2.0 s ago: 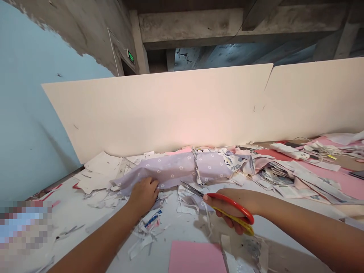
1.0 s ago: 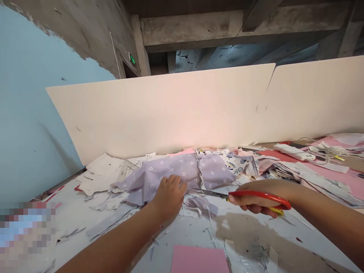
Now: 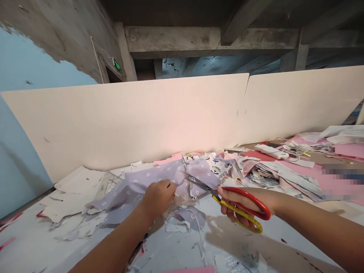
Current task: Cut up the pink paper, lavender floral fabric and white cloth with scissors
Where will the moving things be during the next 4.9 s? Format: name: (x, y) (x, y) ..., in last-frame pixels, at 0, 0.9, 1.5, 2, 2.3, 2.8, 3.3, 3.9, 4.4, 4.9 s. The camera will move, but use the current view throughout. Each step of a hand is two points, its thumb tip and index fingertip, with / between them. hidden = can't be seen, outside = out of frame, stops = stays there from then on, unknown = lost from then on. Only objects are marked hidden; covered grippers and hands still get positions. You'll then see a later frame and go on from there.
red and yellow handled scissors: (225, 199) (205, 237) (201, 229) (204, 221) (206, 218) (205, 209) (204, 208) (203, 209) stops
pink paper rectangle: (191, 271) (191, 271) outside outside (183, 261) stops
left hand: (169, 192)/(170, 194) (167, 182)/(167, 187) (166, 182)/(166, 186) (164, 183)/(163, 187) (169, 187)/(172, 179) (171, 187)/(172, 191) (168, 186)/(169, 191) (170, 186)/(171, 191) stops
right hand: (217, 186)/(227, 213) (199, 209)/(198, 250) (195, 204)/(196, 238) (201, 199)/(200, 231) (201, 195)/(203, 226) (198, 191)/(202, 220) (196, 191)/(203, 216) (196, 195)/(205, 220) (194, 186)/(196, 217) (194, 192)/(198, 220)

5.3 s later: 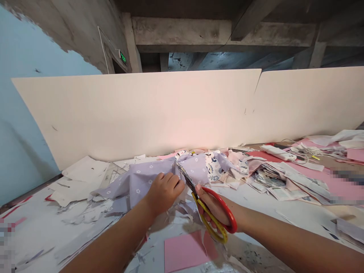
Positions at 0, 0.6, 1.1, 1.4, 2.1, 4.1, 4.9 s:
red and yellow handled scissors: (204, 201) (205, 201) (203, 199) (202, 199) (203, 199) (207, 195) (211, 194)
left hand: (175, 183)/(178, 186) (180, 189)/(182, 192) (183, 192)/(184, 196) (182, 191)/(184, 196) (183, 194)/(184, 198) (174, 177)/(176, 180) (164, 169)/(167, 171)
right hand: (195, 184)/(202, 209) (200, 178)/(199, 211) (195, 185)/(202, 210) (195, 187)/(206, 210) (196, 186)/(201, 214) (198, 184)/(213, 205) (207, 173)/(208, 211)

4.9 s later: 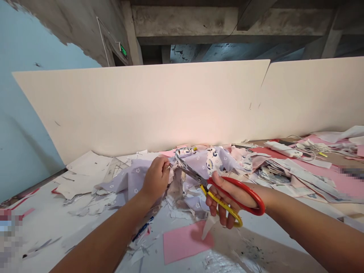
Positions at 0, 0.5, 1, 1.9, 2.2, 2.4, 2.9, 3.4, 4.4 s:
red and yellow handled scissors: (215, 190) (219, 186) (224, 182) (216, 194) (212, 192) (211, 192) (210, 195) (210, 197) (209, 200)
lavender floral fabric: (168, 171) (168, 169) (168, 169) (171, 170) (171, 172) (171, 171) (174, 177) (175, 175) (175, 174)
left hand: (166, 164)/(170, 167) (172, 170)/(170, 162) (154, 159)/(158, 160) (162, 167)/(163, 169) (172, 177)/(172, 152) (167, 169)/(171, 163) (164, 172)/(174, 169) (169, 179)/(172, 169) (158, 167)/(158, 171)
right hand: (211, 169)/(211, 206) (214, 164)/(215, 196) (218, 168)/(225, 196) (211, 166)/(209, 211) (214, 162)/(205, 208) (213, 162)/(205, 205) (207, 172)/(204, 208) (203, 181)/(207, 207) (205, 180)/(204, 216)

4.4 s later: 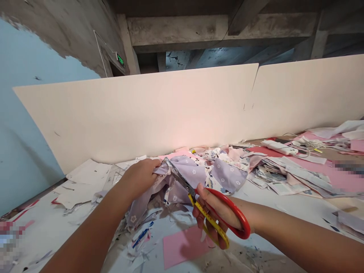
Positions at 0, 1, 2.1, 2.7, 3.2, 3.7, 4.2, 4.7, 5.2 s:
red and yellow handled scissors: (204, 202) (204, 196) (207, 192) (205, 197) (207, 200) (206, 202) (204, 203) (202, 197) (216, 196)
left hand: (155, 172)/(155, 176) (159, 174)/(161, 175) (160, 179)/(170, 180) (156, 184)/(165, 185) (158, 194)/(168, 196) (161, 195)/(171, 196) (162, 197)/(171, 199) (154, 193)/(164, 192) (156, 194)/(165, 195)
right hand: (198, 183)/(199, 217) (194, 186)/(211, 209) (200, 184)/(215, 207) (197, 189)/(214, 211) (199, 193)/(207, 218) unknown

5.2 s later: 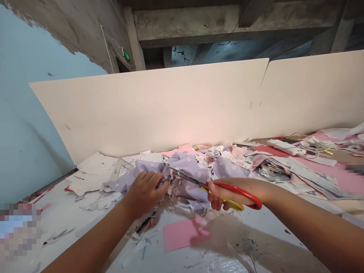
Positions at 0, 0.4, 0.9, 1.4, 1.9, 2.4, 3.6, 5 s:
red and yellow handled scissors: (215, 190) (208, 195) (211, 205) (216, 185) (218, 199) (208, 208) (204, 197) hidden
lavender floral fabric: (173, 173) (173, 174) (173, 175) (171, 174) (173, 175) (171, 176) (169, 177) (167, 180)
left hand: (159, 186)/(167, 187) (164, 184)/(162, 183) (165, 188)/(166, 193) (158, 188)/(163, 189) (162, 190)/(169, 187) (172, 198)/(179, 197) (169, 202)/(175, 201) (181, 224)/(182, 218)
right hand: (206, 183)/(211, 206) (198, 195)/(210, 212) (196, 211)/(219, 217) (208, 166)/(215, 199) (204, 194)/(221, 212) (193, 212)/(219, 219) (196, 198)/(208, 211) unknown

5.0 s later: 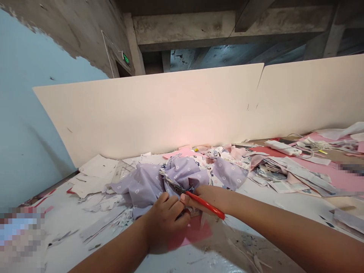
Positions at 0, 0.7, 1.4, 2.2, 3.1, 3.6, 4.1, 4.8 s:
red and yellow handled scissors: hidden (187, 193) (189, 194) (190, 191) (196, 186) (193, 191) (194, 196) (195, 197)
left hand: (183, 221)/(184, 216) (180, 220)/(183, 216) (179, 222)/(182, 217) (181, 213)/(183, 214) (177, 197)/(173, 195) (160, 174)/(163, 174) (163, 181)/(164, 181) (163, 183)/(162, 187)

